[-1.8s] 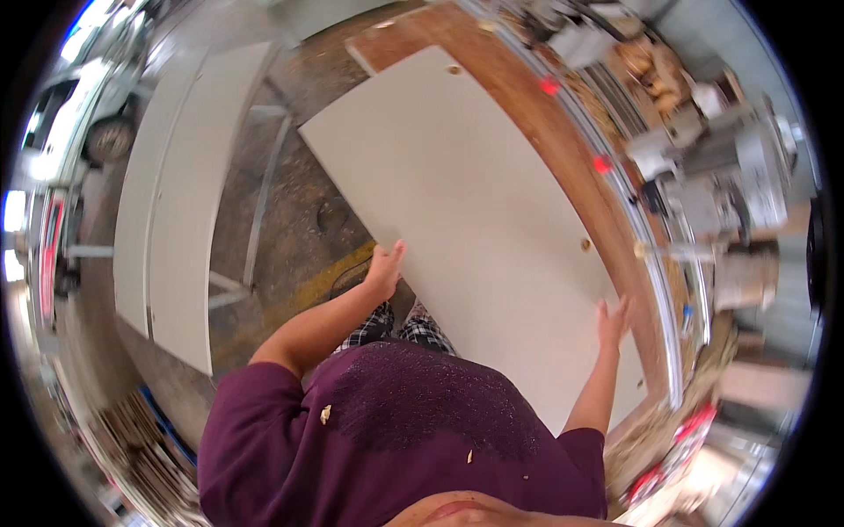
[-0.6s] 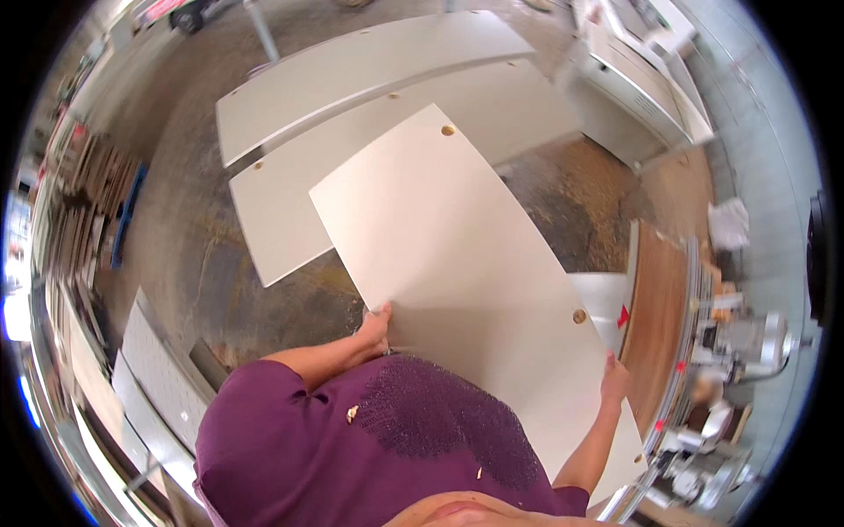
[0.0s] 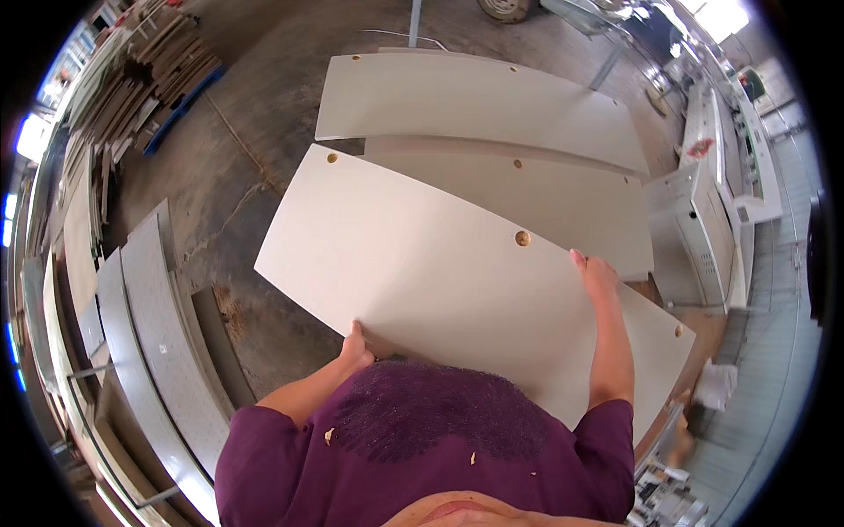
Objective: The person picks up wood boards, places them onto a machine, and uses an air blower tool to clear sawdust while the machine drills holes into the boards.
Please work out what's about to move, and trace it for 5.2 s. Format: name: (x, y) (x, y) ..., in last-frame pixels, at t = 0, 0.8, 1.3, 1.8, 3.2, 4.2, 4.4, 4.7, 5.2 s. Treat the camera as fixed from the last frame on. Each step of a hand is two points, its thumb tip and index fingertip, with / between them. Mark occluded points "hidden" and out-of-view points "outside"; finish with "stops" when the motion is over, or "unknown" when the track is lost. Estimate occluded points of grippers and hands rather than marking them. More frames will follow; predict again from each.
off-white board with drilled holes: (455, 292) (511, 222) (498, 214) (271, 308) stops
off-white board with printed film backing: (136, 372) (136, 372) (136, 372) (136, 372) (136, 372) (182, 435) (190, 435) (192, 427) (191, 458)
left hand: (356, 320)/(369, 326) (375, 302)/(385, 303) (386, 299)/(382, 290) (384, 421)/(381, 420) (299, 519)/(303, 515) (262, 518)/(263, 515) (275, 513)/(279, 506) (307, 488)/(309, 478) outside
right hand: (576, 252)/(588, 271) (541, 228)/(550, 203) (514, 232)/(525, 204) (436, 278)/(432, 240) (238, 446)/(228, 440) (247, 459)/(223, 453) (236, 448)/(230, 438) (204, 420)/(209, 417) (200, 490)/(209, 485)

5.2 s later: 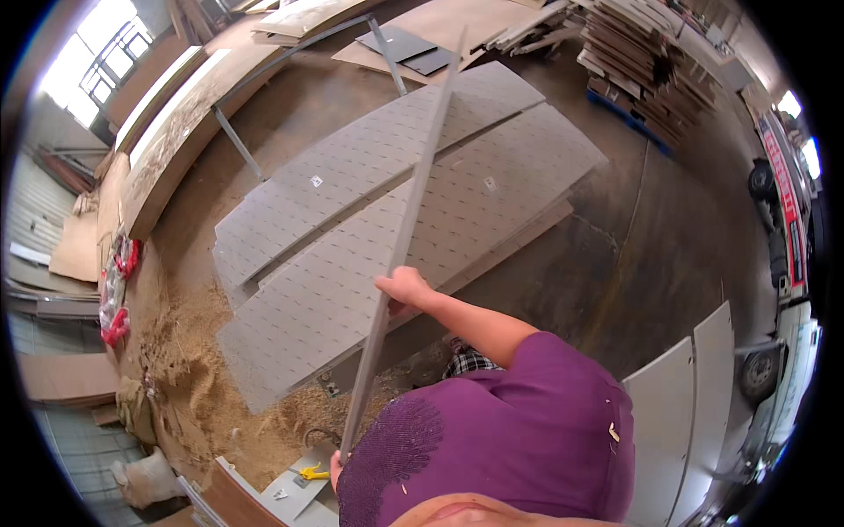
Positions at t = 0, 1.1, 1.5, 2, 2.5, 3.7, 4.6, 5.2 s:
off-white board with printed film backing: (402, 248) (385, 355) (394, 435) (339, 500) (297, 526) (284, 518) outside outside
yellow air blower gun: (313, 474) (313, 474) (313, 474) hidden hidden hidden (350, 485) outside
left hand: (330, 443)/(344, 445) (339, 486)/(309, 502) outside outside outside outside outside outside
right hand: (380, 280)/(390, 294) (445, 240)/(433, 250) (411, 297)/(406, 307) (341, 395)/(337, 404) (279, 444)/(284, 455) (294, 451)/(302, 455) (341, 491)/(342, 488) outside

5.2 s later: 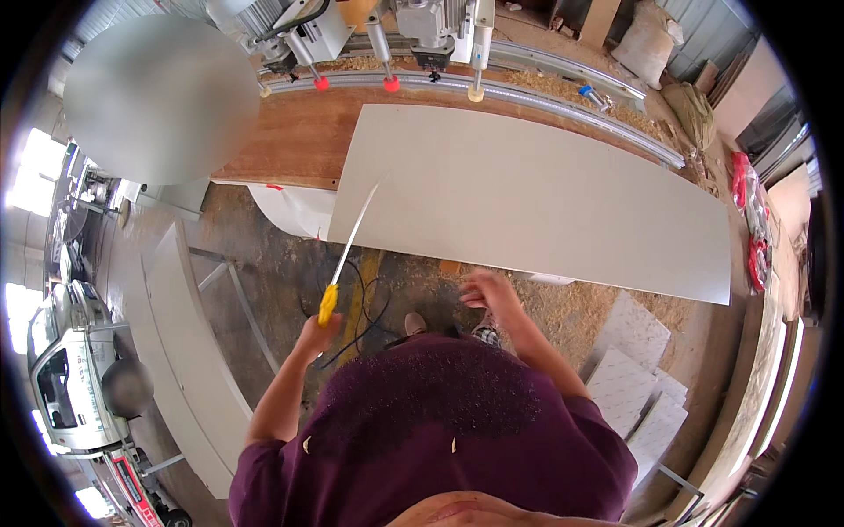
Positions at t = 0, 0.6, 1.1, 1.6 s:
off-white board with printed film backing: (527, 198) (544, 186) (552, 174) (554, 174)
yellow air blower gun: (328, 303) (352, 213) (362, 189) (308, 278)
left hand: (342, 317)/(339, 325) (350, 230)/(346, 221) (367, 211)/(358, 205) (341, 284)/(337, 287)
right hand: (481, 274)/(471, 276) (568, 249)/(553, 255) (576, 235)/(563, 238) (581, 233)/(568, 235)

